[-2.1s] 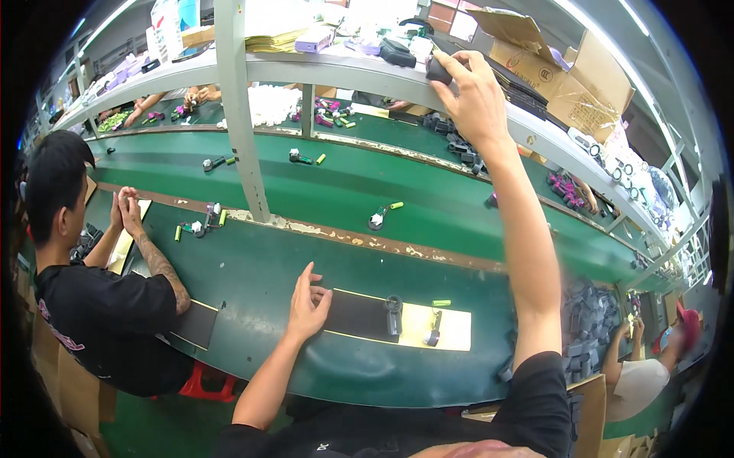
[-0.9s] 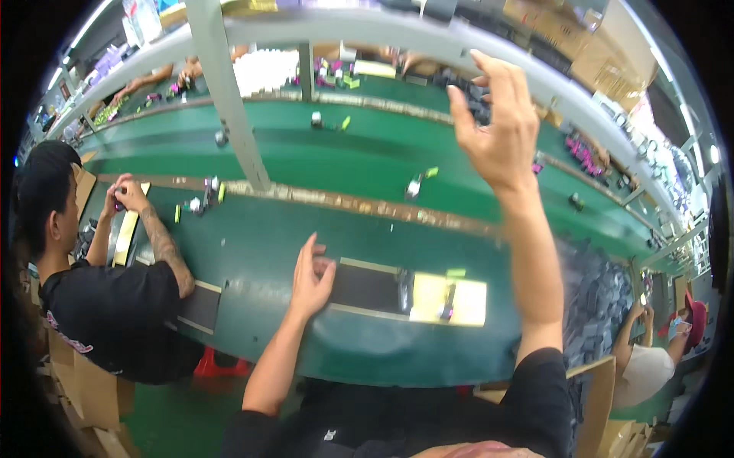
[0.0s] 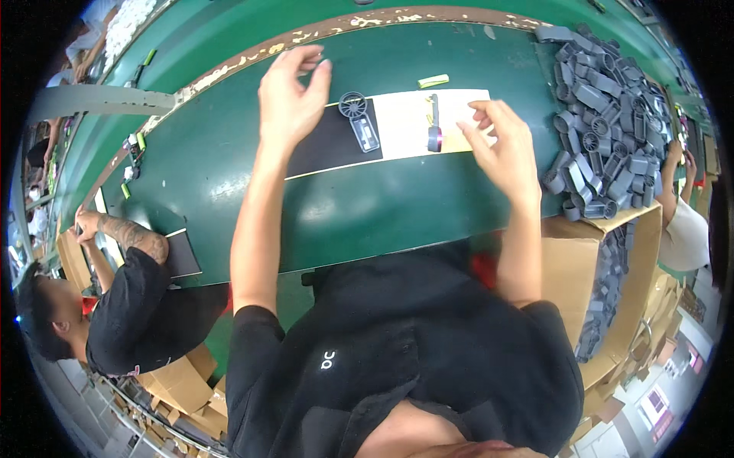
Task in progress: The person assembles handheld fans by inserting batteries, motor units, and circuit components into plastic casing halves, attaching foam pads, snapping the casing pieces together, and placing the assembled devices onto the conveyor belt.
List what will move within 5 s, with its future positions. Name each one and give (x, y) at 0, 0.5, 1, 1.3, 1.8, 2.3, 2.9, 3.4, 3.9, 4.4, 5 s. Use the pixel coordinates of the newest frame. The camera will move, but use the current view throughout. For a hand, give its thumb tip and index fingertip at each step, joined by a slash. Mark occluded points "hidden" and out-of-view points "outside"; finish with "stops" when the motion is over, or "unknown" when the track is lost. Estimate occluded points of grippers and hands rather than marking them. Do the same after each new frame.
gray fan casing half with grille: (359, 120) (354, 119) (339, 126) (340, 143) (339, 139) (334, 138) (318, 145) (306, 147) (314, 141) (335, 136) (326, 132)
pink fan motor and circuit assembly with wired battery: (434, 124) (434, 124) (442, 125) (444, 154) (442, 171) (428, 167) (421, 158) (422, 152) (423, 147) (420, 173) (427, 138)
left hand: (323, 64)/(318, 51) (368, 128)/(333, 120) (347, 138)/(331, 106) (357, 143)/(337, 111) (363, 147)/(331, 105) (380, 147)/(335, 98) (362, 150)/(324, 107) (340, 147)/(313, 115) (328, 150)/(301, 109) (323, 143)/(335, 112) (343, 156)/(333, 113)
right hand: (460, 124)/(474, 106) (433, 124)/(452, 112) (431, 105)/(425, 85) (425, 125)/(413, 105) (420, 123)/(413, 122) (406, 134)/(398, 119) (400, 153)/(399, 111) (440, 138)/(417, 103) (433, 178)/(410, 104) (419, 192)/(417, 151) (423, 155)/(427, 125)

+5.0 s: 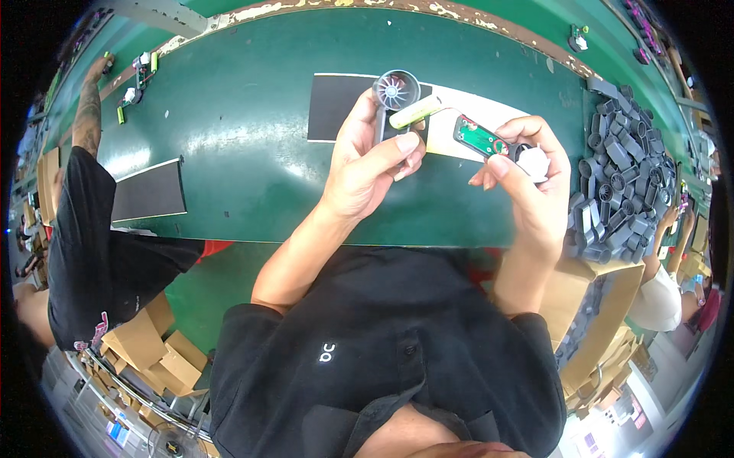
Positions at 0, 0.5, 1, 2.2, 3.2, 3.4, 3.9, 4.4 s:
gray fan casing half with grille: (395, 103) (387, 103) (387, 118) (404, 117) (418, 120) (421, 121) (408, 122) (403, 135)
pink fan motor and circuit assembly with wired battery: (497, 147) (461, 170) (419, 162) (411, 170) (419, 172) (424, 172) (409, 171) (400, 188)
left hand: (409, 135)/(404, 87) (408, 130)/(397, 80) (421, 153)/(391, 74) (398, 136)/(387, 91) (405, 156)/(394, 95) (409, 153)/(397, 97) (388, 147)/(389, 96) (387, 157)/(385, 108)
right hand: (487, 160)/(499, 133) (460, 195)/(464, 152) (422, 163)/(419, 144) (414, 146)/(413, 142) (425, 154)/(436, 152) (428, 151)/(440, 152) (411, 175)/(423, 167) (415, 184)/(401, 150)

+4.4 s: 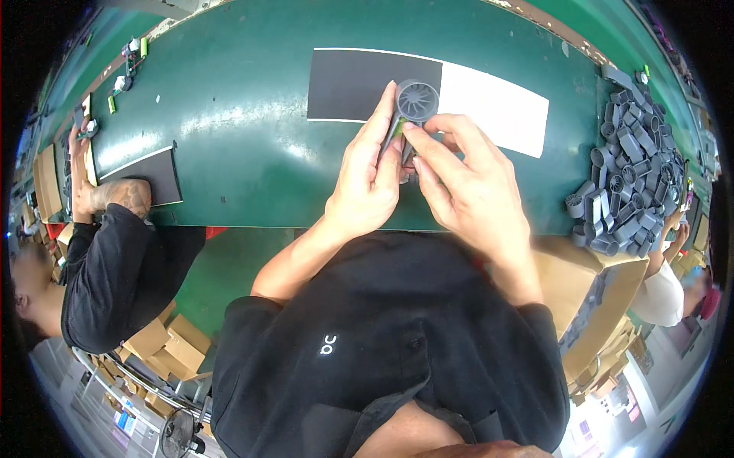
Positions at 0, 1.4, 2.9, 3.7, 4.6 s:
gray fan casing half with grille: (412, 114) (392, 89) (400, 93) (398, 92) (382, 85)
pink fan motor and circuit assembly with wired battery: (407, 171) (413, 155) (422, 170) (415, 162) (410, 164)
black foam pad: hidden hidden (406, 116) (401, 121) (384, 117)
left hand: (394, 138)/(392, 85) (388, 111)/(382, 77) (400, 135)/(375, 74) (404, 137)/(381, 77) (383, 121)/(360, 70)
right hand: (424, 168)/(410, 132) (433, 77)/(445, 65) (415, 120)/(423, 115) (417, 116)/(424, 114) (391, 110)/(392, 104)

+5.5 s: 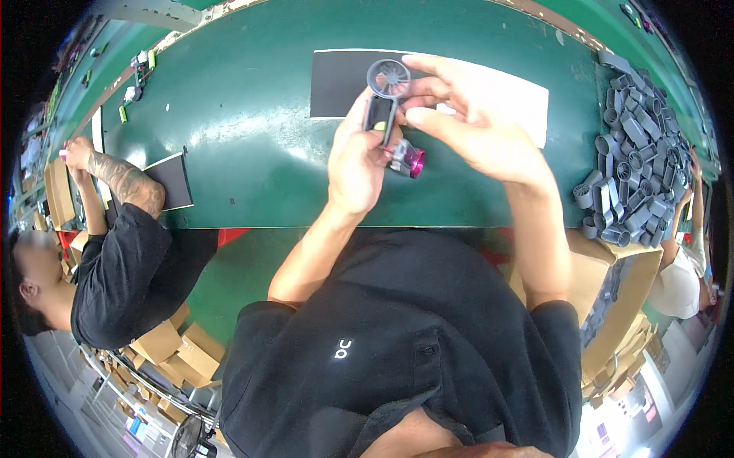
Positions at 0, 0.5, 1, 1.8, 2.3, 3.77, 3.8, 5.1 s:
gray fan casing half with grille: (384, 97) (394, 99) (395, 101) (400, 89) (420, 83) (400, 85) (400, 85) (402, 96)
black foam pad: (380, 111) (390, 115) (393, 119) hidden hidden (402, 108) stops
left hand: (378, 131)/(386, 81) (375, 136)/(388, 78) (380, 142)/(376, 83) (419, 130)/(378, 78) (437, 127)/(397, 66) (397, 148)/(381, 59) (397, 150)/(381, 57) (400, 152)/(375, 76)
right hand: (412, 114)/(405, 68) (415, 119)/(412, 66) (420, 133)/(417, 107) (427, 121)/(410, 93) (434, 107)/(430, 87) (417, 129)/(420, 97) (415, 130)/(419, 98) (426, 125)/(423, 115)

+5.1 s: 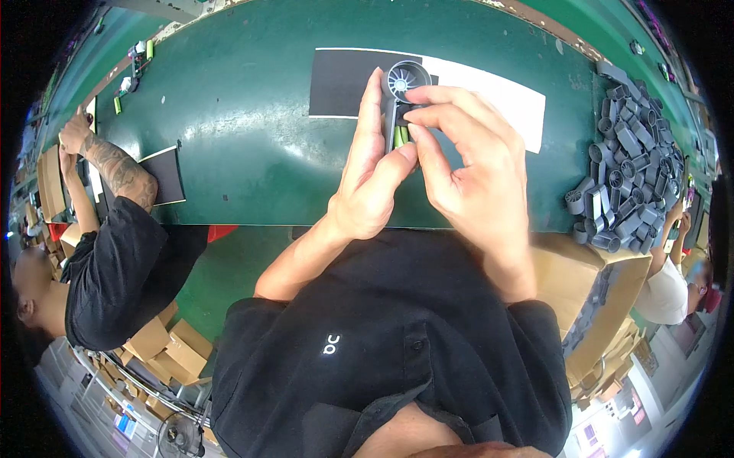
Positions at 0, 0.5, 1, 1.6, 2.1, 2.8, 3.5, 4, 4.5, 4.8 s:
pink fan motor and circuit assembly with wired battery: hidden (416, 168) (418, 159) (421, 157) (424, 151) (442, 151) (436, 159) (416, 152) (414, 151) (411, 147)
black foam pad: (404, 116) (441, 88) (451, 113) (454, 116) (457, 80) (495, 80) (484, 71) (420, 130) (402, 129) (401, 124)
left hand: (399, 154)/(376, 78) (395, 146)/(373, 88) (396, 134)/(373, 74) (390, 149)/(386, 78) (375, 138)/(392, 78) (391, 150)/(395, 74) (384, 136)/(372, 71) (391, 143)/(378, 72) (386, 145)/(376, 71) (384, 143)/(372, 70)
right hand: (426, 129)/(425, 119) (456, 96)/(450, 82) (467, 134)/(466, 109) (457, 129)/(458, 105) (428, 172)/(461, 84) (441, 170)/(497, 87) (431, 174)/(489, 75) (432, 138)/(433, 120) (417, 124)/(418, 119) (409, 120)/(407, 120)

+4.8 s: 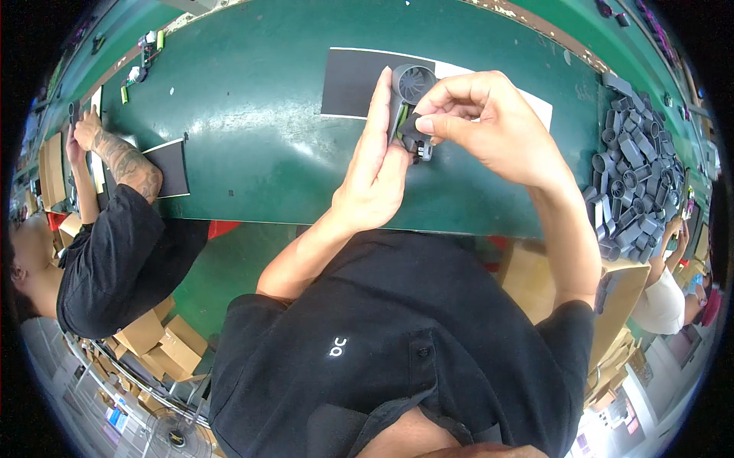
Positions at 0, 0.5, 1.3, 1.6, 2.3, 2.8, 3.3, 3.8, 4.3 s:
gray fan casing half with grille: (409, 100) (403, 97) (403, 94) (392, 93) (388, 89) (400, 90) (413, 93) (398, 84) (425, 88)
pink fan motor and circuit assembly with wired battery: (422, 150) (422, 148) (425, 148) (416, 152) (418, 155) (421, 151) (425, 148) (430, 146) (438, 155)
black foam pad: (414, 126) (405, 123) (405, 120) (396, 118) (397, 114) (400, 110) (397, 106) (393, 103) (415, 110)
left hand: (395, 144)/(386, 72) (391, 142)/(374, 73) (390, 135)/(371, 71) (385, 133)/(363, 72) (388, 131)/(366, 72) (398, 127)/(379, 66) (400, 121)/(383, 64) (392, 120)/(383, 61) (413, 129)/(390, 58)
right hand: (423, 123)/(420, 123) (411, 119)/(410, 122) (420, 118)/(422, 113) (407, 113)/(406, 105) (401, 107)/(403, 110) (403, 122)/(407, 112) (409, 103)/(432, 46) (433, 96)/(430, 61) (454, 135)/(406, 163)

